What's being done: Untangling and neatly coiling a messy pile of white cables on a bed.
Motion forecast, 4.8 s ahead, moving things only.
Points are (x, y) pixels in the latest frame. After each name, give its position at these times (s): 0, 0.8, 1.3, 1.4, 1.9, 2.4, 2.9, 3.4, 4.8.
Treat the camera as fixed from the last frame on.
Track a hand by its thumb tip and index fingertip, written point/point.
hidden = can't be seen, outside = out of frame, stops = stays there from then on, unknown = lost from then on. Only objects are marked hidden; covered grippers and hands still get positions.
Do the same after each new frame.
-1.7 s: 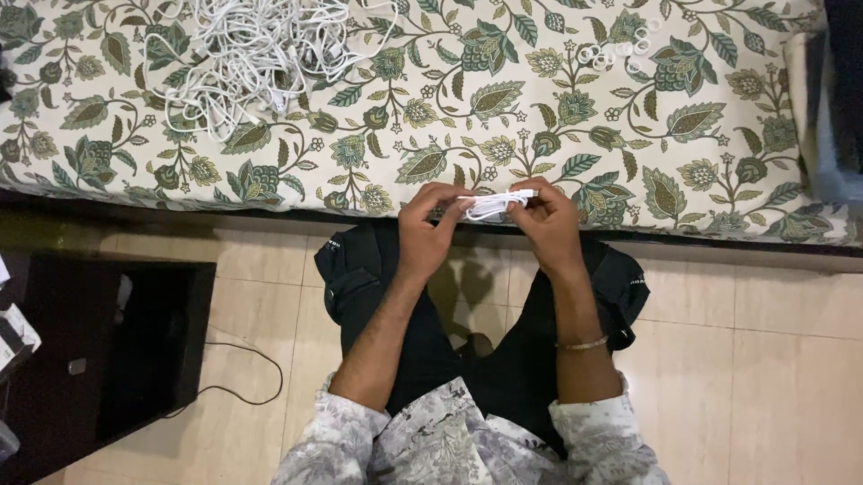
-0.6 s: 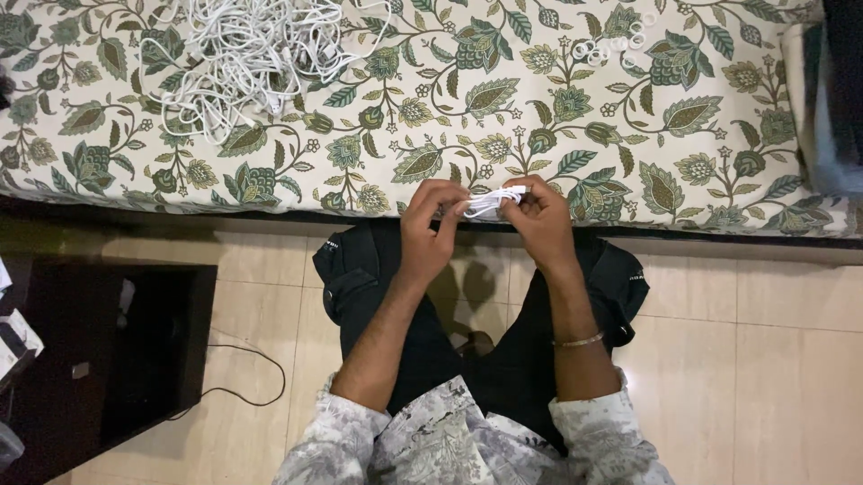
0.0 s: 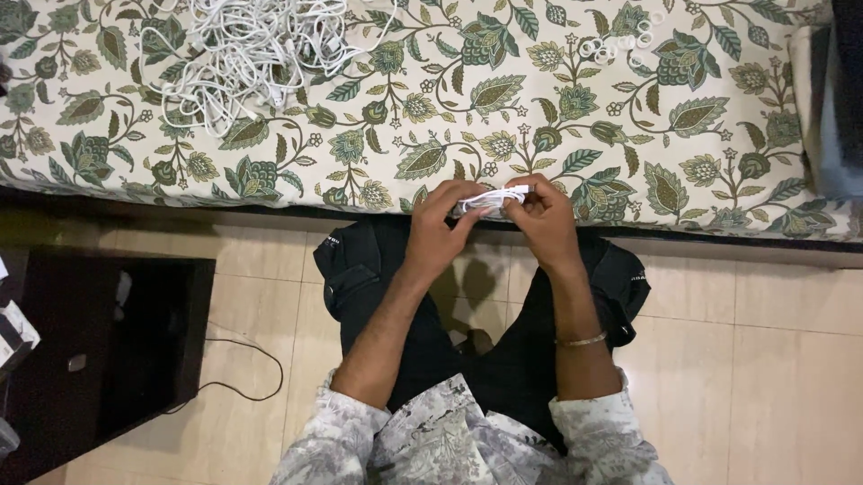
coiled white USB cable: (494, 198) (490, 198) (489, 197) (489, 197) (486, 195) (485, 200) (476, 195) (483, 193) (482, 207)
right hand: (506, 203)/(506, 190) (496, 207)/(498, 191) (501, 203)/(513, 184) (500, 204)/(507, 185) (512, 194)/(512, 182) (513, 198)/(513, 189) (512, 200)/(507, 197) (519, 186)/(520, 178) (497, 203)/(498, 187)

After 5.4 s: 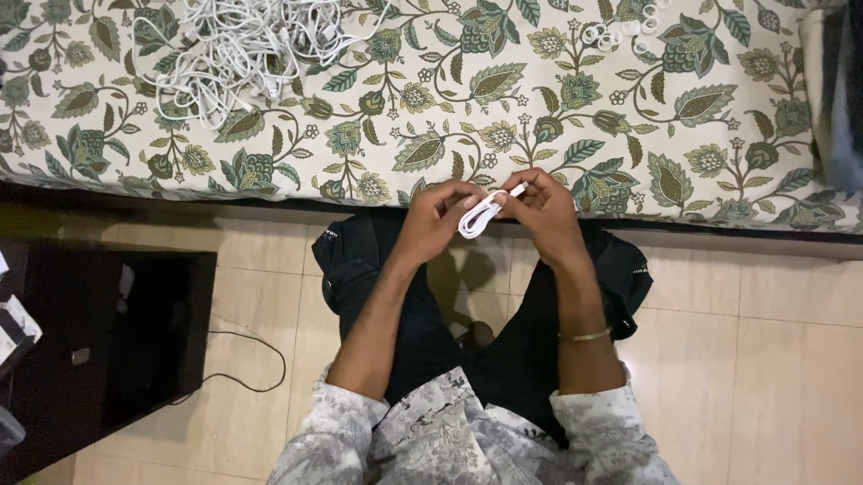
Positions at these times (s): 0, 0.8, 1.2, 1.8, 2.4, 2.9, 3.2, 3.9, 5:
coiled white USB cable: (483, 213) (490, 231) (492, 206) (477, 191) (479, 199) (482, 194) (484, 190) (488, 188) (503, 181)
left hand: (474, 197)/(480, 195) (464, 231)/(472, 229) (488, 221)/(492, 215) (480, 212)/(489, 207) (481, 211)/(489, 206) (481, 214)/(471, 204) (476, 206)/(471, 200) (473, 205)/(471, 189) (470, 207)/(476, 184)
right hand: (502, 195)/(506, 187) (506, 204)/(514, 192) (502, 201)/(509, 179) (494, 195)/(497, 185) (492, 213)/(498, 206) (503, 185)/(511, 150) (513, 182)/(513, 173) (521, 176)/(521, 171) (529, 176)/(540, 160)

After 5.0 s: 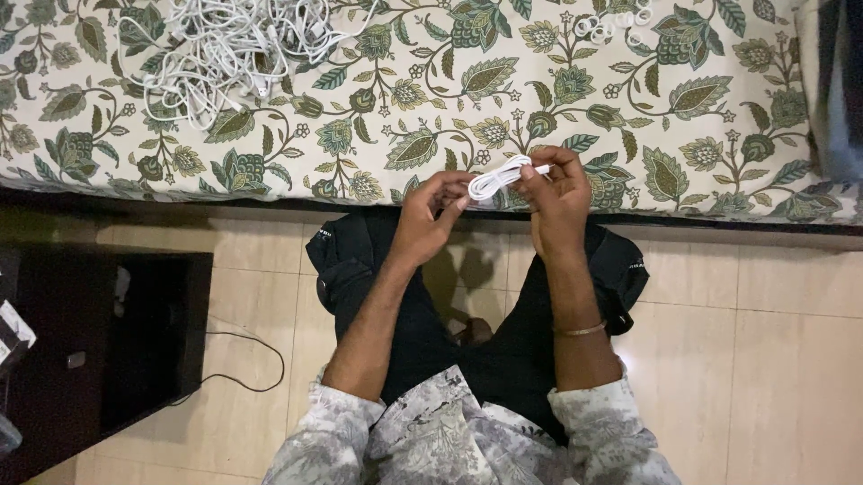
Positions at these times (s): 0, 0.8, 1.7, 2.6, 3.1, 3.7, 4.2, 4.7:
coiled white USB cable: (500, 176) (498, 178) (488, 209) (463, 201) (466, 197) (469, 198) (466, 210) (472, 209)
left hand: (467, 203)/(474, 180) (467, 194)/(464, 191) (482, 213)/(484, 201) (454, 190)/(453, 189) (457, 189)/(459, 186) (459, 191)/(462, 186) (461, 201)/(460, 191) (469, 201)/(472, 175)
right hand: (526, 170)/(538, 154) (530, 172)/(557, 166) (501, 189)/(517, 159) (484, 229)/(473, 223) (483, 212)/(475, 205) (486, 201)/(481, 198) (480, 205)/(472, 207) (480, 211)/(475, 204)

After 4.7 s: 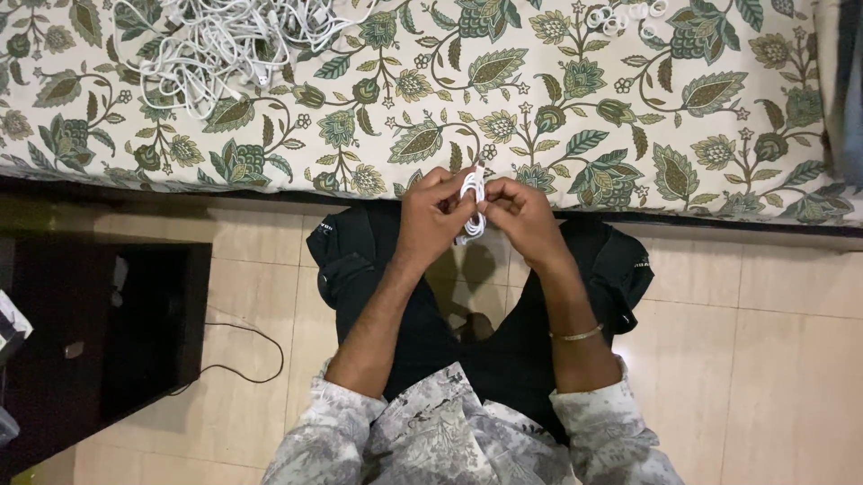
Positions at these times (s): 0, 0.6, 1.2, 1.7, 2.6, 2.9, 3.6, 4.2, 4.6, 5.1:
coiled white USB cable: (473, 203) (462, 185) (461, 190) (449, 191) (448, 180) (439, 190) (445, 192) (444, 192) (462, 186) (491, 214)
left hand: (471, 195)/(474, 169) (462, 187)/(458, 162) (455, 189)/(447, 172) (442, 172)/(432, 166) (443, 155)/(432, 128) (435, 162)/(457, 167) (437, 175)/(439, 161) (434, 171)/(430, 169) (434, 181)/(422, 187) (476, 200)/(466, 196)
right hand: (481, 205)/(477, 198) (471, 203)/(474, 170) (474, 205)/(477, 177) (461, 218)/(481, 150) (457, 210)/(458, 166) (453, 213)/(477, 151) (452, 216)/(456, 186) (462, 214)/(449, 170) (503, 182)/(499, 159) (498, 197)/(497, 177)

